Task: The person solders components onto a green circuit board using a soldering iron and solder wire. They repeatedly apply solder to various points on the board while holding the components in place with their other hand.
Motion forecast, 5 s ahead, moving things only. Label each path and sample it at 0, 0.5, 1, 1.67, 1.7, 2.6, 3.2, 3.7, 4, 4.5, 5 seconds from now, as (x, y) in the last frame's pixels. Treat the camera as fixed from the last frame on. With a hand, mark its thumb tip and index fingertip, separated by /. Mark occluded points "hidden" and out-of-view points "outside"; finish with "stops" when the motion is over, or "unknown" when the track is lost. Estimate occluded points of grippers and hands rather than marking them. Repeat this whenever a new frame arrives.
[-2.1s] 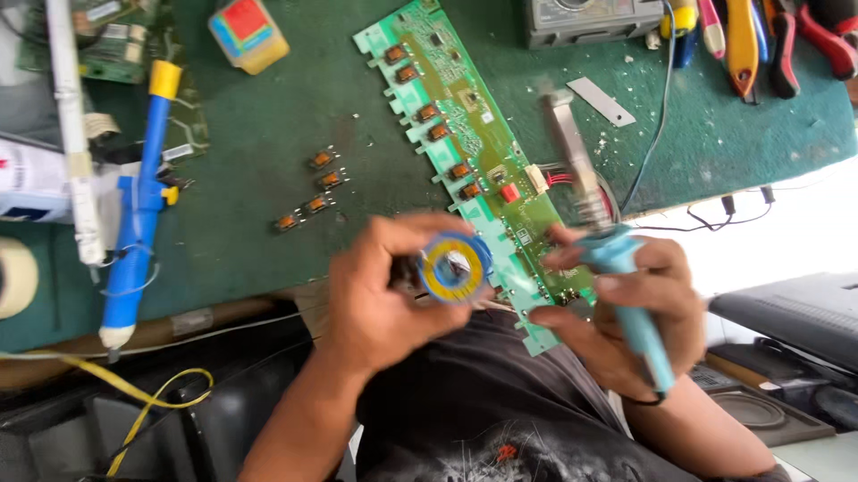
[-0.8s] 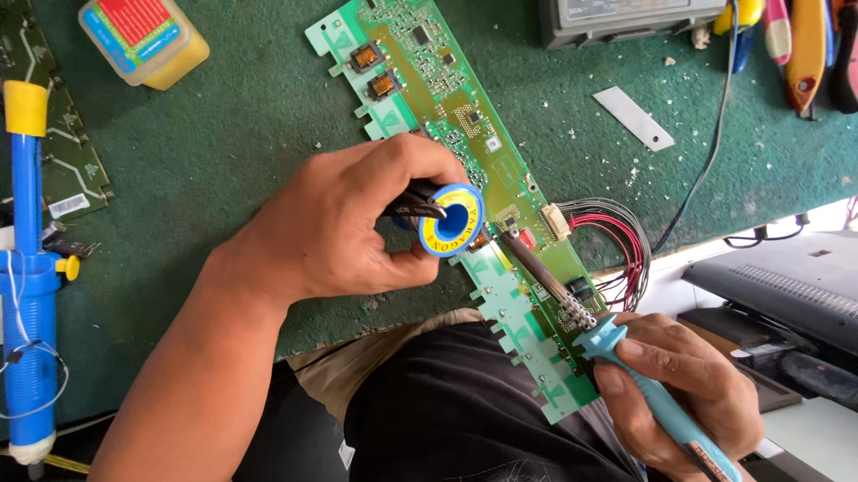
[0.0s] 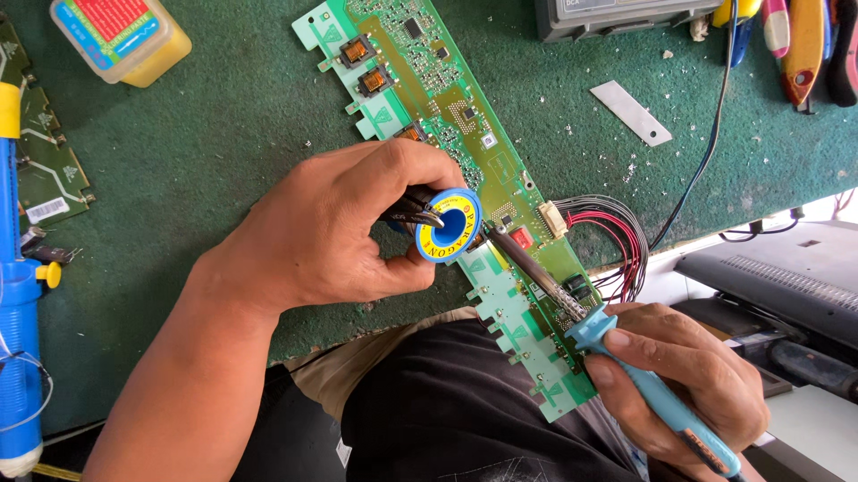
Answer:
light blue soldering iron: (593, 329) (593, 327) (595, 327) (614, 335) (611, 334) (600, 330) (603, 339) (600, 343) (600, 345) (602, 347) (615, 352)
blue spool of solder wire: (446, 225) (446, 223) (446, 224) (452, 231) (452, 231) (458, 236) (466, 247) (467, 246) (470, 250) (270, 77) (239, 105)
metal tweezers: (414, 214) (413, 212) (414, 212) (416, 226) (417, 227) (425, 229) (434, 237) (437, 233) (440, 238) (210, 57) (326, 266)
left hand: (422, 246)/(450, 186) (419, 244)/(450, 182) (422, 243)/(451, 186) (425, 250)/(459, 194) (425, 249)/(459, 195) (433, 249)/(466, 203) (441, 262)/(475, 212) (444, 260)/(479, 213) (445, 265)/(480, 217) (294, 112)/(225, 55) (353, 294)/(376, 263)
right hand: (591, 356)/(617, 336) (592, 356)/(616, 337) (591, 356)/(616, 337) (620, 362)/(645, 347) (616, 361)/(641, 347) (603, 355)/(626, 339) (610, 362)/(631, 350) (603, 364)/(627, 354) (600, 369)/(624, 354) (600, 370)/(625, 358) (611, 380)/(634, 369)

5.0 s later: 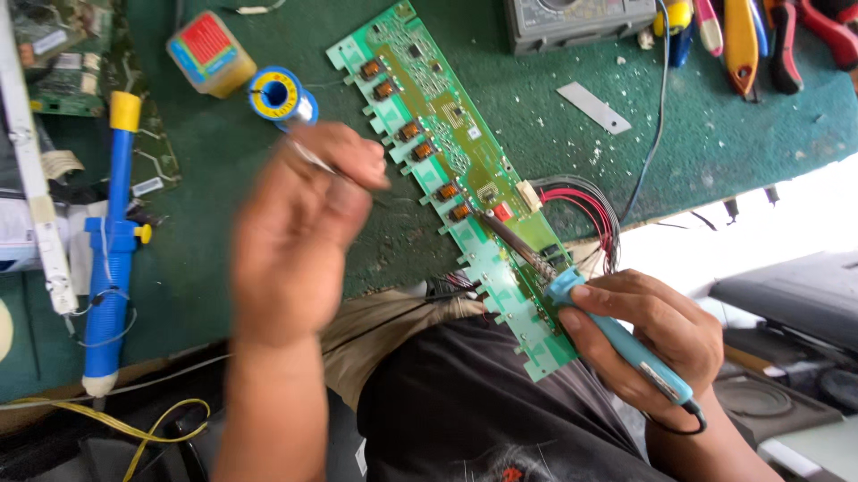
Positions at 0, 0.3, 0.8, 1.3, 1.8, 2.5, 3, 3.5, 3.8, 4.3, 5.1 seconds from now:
light blue soldering iron: (566, 287) (567, 287) (568, 285) (565, 284) (567, 285) (564, 285) (563, 282) (558, 281) (552, 280) (550, 266) (545, 263)
metal tweezers: (328, 167) (385, 215) (425, 272) hidden hidden (448, 260) (455, 245) (453, 234) (451, 232) (449, 229) (446, 227)
left hand: (343, 184)/(361, 174) (412, 223)/(390, 209) (437, 273)/(427, 280) (420, 234)/(424, 212) (431, 253)/(434, 234) (448, 267)/(448, 256) (455, 263)/(452, 252) (450, 262)/(448, 246) (448, 265)/(446, 254) (446, 267)/(447, 249) (443, 260)/(443, 245)
right hand: (565, 312)/(580, 297) (567, 309)/(583, 296) (569, 307)/(586, 291) (566, 307)/(582, 290) (566, 310)/(581, 292) (564, 309)/(579, 293) (560, 303)/(579, 290) (556, 301)/(573, 289) (552, 300)/(568, 285) (550, 283)/(567, 271) (545, 280)/(562, 270)

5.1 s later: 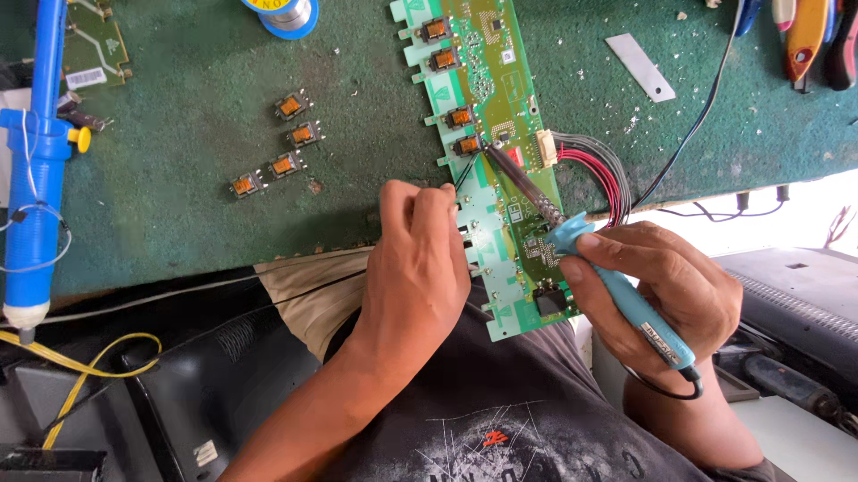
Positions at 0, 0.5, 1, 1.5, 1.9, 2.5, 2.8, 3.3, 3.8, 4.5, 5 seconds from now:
light blue soldering iron: (570, 236) (570, 235) (571, 239) (568, 238) (578, 255) (582, 258) (586, 252) stops
metal tweezers: (459, 181) (416, 153) (434, 127) (443, 72) (449, 85) (440, 98) (440, 98) (457, 93) (454, 95) stops
long green circuit board: (485, 118) (485, 118) (485, 118) (485, 118) (484, 131) (481, 142) stops
left hand: (451, 218)/(453, 200) (388, 190)/(403, 160) (437, 142)/(439, 122) (445, 83)/(457, 69) (459, 105)/(464, 93) (451, 115)/(452, 113) (449, 113)/(451, 108) (464, 106)/(458, 109) (463, 107)/(462, 107) (455, 105)/(460, 107) (458, 101)/(460, 105)
right hand: (566, 254)/(590, 246) (564, 254)/(590, 248) (566, 263)/(589, 250) (562, 262)/(587, 252) (574, 281)/(598, 265) (582, 283)/(601, 271) (586, 276)/(608, 262) (585, 274)/(605, 261) (584, 274)/(606, 259) (586, 275)/(607, 260) (589, 279)/(611, 267)

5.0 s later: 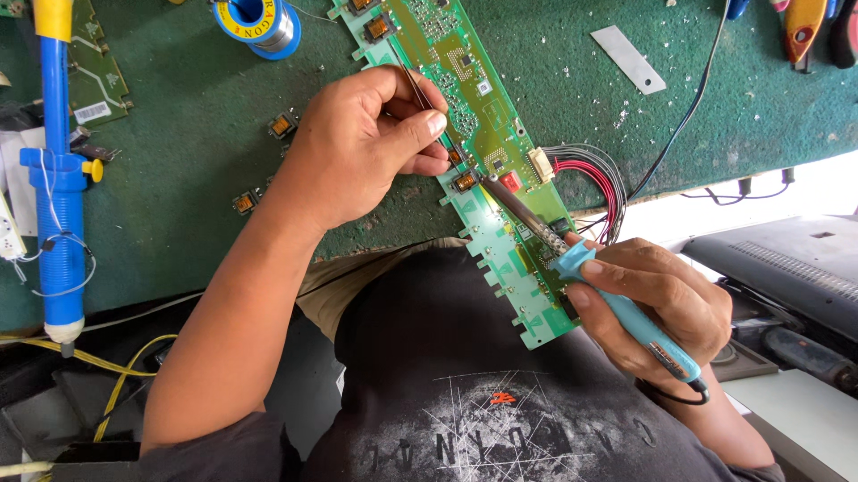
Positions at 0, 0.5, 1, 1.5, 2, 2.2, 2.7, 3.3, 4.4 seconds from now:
light blue soldering iron: (574, 261) (575, 265) (577, 270) (586, 274) (582, 276) (579, 271) (545, 295) (505, 302) (503, 307)
small orange transformer: (465, 181) (465, 181) (465, 181) (465, 181) (465, 181) (465, 181) (465, 181) (450, 192) (450, 197)
left hand: (439, 118)/(442, 120) (440, 118)/(443, 120) (441, 117)/(444, 117) (439, 121)/(442, 119) (441, 122)/(441, 114) (439, 121)/(438, 111) (438, 124)/(439, 122) (433, 129)/(435, 124) (432, 132)/(431, 133)
right hand: (574, 284)/(594, 273) (574, 289)/(594, 276) (576, 297)/(596, 283) (588, 302)/(609, 288) (580, 305)/(597, 289) (577, 303)/(593, 284) (543, 330)/(556, 311) (496, 326)/(512, 319) (498, 324)/(507, 320)

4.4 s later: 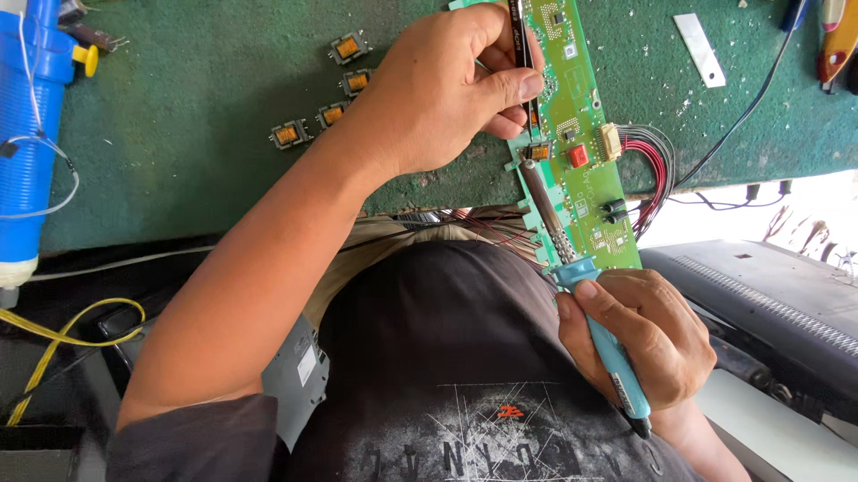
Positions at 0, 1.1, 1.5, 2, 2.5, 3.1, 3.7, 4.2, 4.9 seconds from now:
light blue soldering iron: (576, 276) (722, 304) (709, 293) (712, 294) (708, 279) (696, 267) (651, 264) (639, 245) (639, 253)
metal tweezers: (526, 60) (549, 120) (527, 130) (526, 139) (332, 200) (199, 204) (180, 240) (390, 158) (386, 162)
small orange transformer: (538, 153) (585, 154) (580, 154) (578, 155) (426, 171) (309, 171) (320, 167) hidden hidden
left hand: (539, 75)/(530, 78) (565, 137)/(562, 119) (549, 150)/(529, 149) (550, 153)/(539, 138) (352, 206)/(347, 184) (221, 207)/(215, 189) (204, 229)/(163, 210) (416, 163)/(407, 138) (412, 164)/(406, 140)
right hand: (563, 294)/(587, 288) (721, 330)/(749, 316) (709, 317)/(737, 309) (714, 318)/(737, 314) (720, 301)/(736, 294) (714, 289)/(723, 281) (647, 280)/(678, 271) (627, 263)/(655, 257) (635, 269)/(659, 266)

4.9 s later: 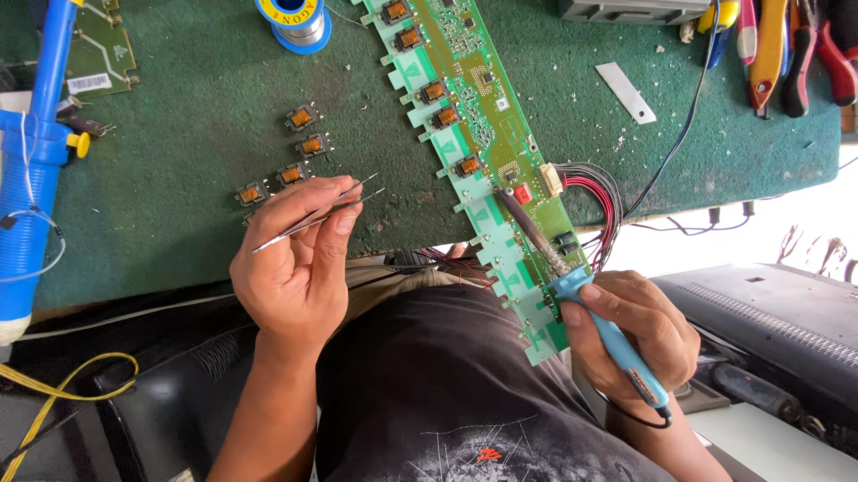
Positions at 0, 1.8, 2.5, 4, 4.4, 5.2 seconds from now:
light blue soldering iron: (572, 285) outside outside (714, 317) (634, 316) (582, 269)
blue spool of solder wire: (295, 17) (295, 17) (295, 17) (370, 33) (472, 90) (475, 139)
metal tweezers: (316, 216) (305, 221) (323, 271) outside (453, 52) (493, 149)
left hand: (342, 216)/(333, 196) (312, 228)/(311, 199) (318, 273)/(343, 254) (402, 72)/outside (482, 135)/(487, 45) (459, 136)/(515, 111)
right hand: (571, 300)/(590, 296) outside outside (733, 350)/(736, 320) (640, 339)/(672, 326) (577, 298)/(606, 277)

